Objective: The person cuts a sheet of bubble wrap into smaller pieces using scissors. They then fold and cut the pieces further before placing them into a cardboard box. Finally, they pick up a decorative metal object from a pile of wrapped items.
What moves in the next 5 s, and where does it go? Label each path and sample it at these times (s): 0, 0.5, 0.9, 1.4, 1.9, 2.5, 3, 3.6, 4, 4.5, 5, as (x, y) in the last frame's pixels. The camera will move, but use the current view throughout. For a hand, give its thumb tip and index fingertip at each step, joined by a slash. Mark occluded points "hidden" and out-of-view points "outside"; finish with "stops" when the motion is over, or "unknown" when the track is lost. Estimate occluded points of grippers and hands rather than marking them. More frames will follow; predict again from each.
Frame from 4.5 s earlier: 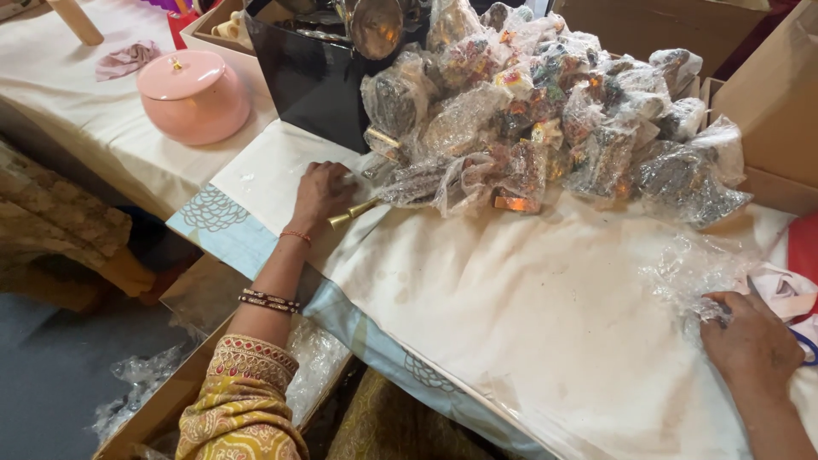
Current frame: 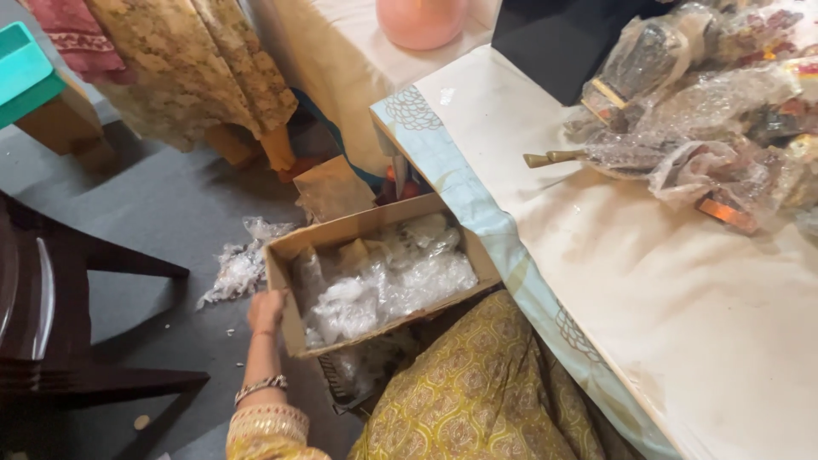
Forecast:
open cardboard box of bubble wrap pieces: (381, 275) (352, 294) (375, 290) stops
metal bird ornament with scalloped dish: hidden hidden hidden hidden hidden outside outside outside outside (763, 255) (753, 366)
left hand: (285, 290)/(282, 304) (254, 309)/(227, 304) (309, 214)/(295, 196) (632, 149)/(649, 133) (732, 54)/(757, 30) (701, 9)/outside outside outside outside (750, 209)/(782, 178) (779, 300)/(770, 299)

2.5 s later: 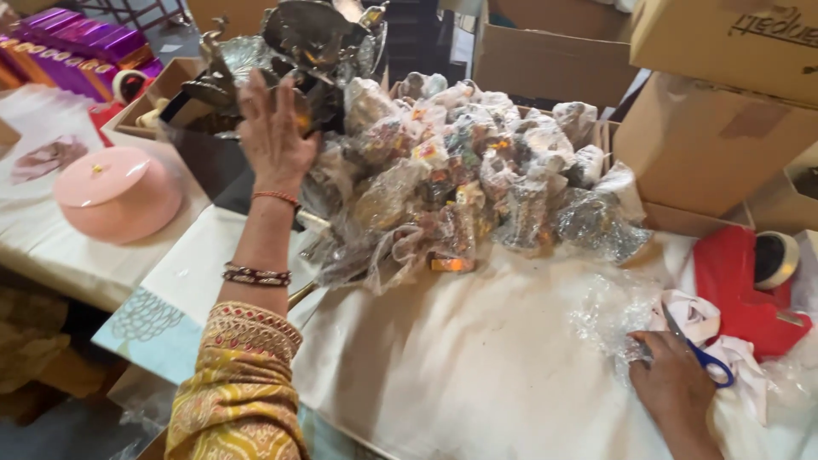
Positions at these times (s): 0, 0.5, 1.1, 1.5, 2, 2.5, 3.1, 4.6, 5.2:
metal bird ornament with scalloped dish: (291, 112) (254, 98) (222, 112) (198, 146) (438, 300) (518, 364) (520, 363) (496, 349) (294, 101)
clear bubble wrap piece: (616, 313) (620, 314) (616, 317) (615, 311) (638, 319) (611, 339) (601, 342) (590, 334) (589, 333)
left hand: (317, 132)/(288, 78) (254, 93)/(213, 67) (170, 102)/(147, 96) (122, 162)/(141, 137) (398, 279)/(415, 237) (497, 304)/(504, 299) (511, 359)/(502, 325) (479, 355)/(483, 330) (290, 98)/(285, 91)
right hand: (638, 361)/(633, 337) (642, 358)/(639, 335) (638, 356)/(638, 331) (650, 340)/(652, 326) (719, 333)/(669, 319) (673, 327)/(641, 318) (655, 324)/(627, 321) (644, 324)/(622, 323) (639, 331)/(625, 319)

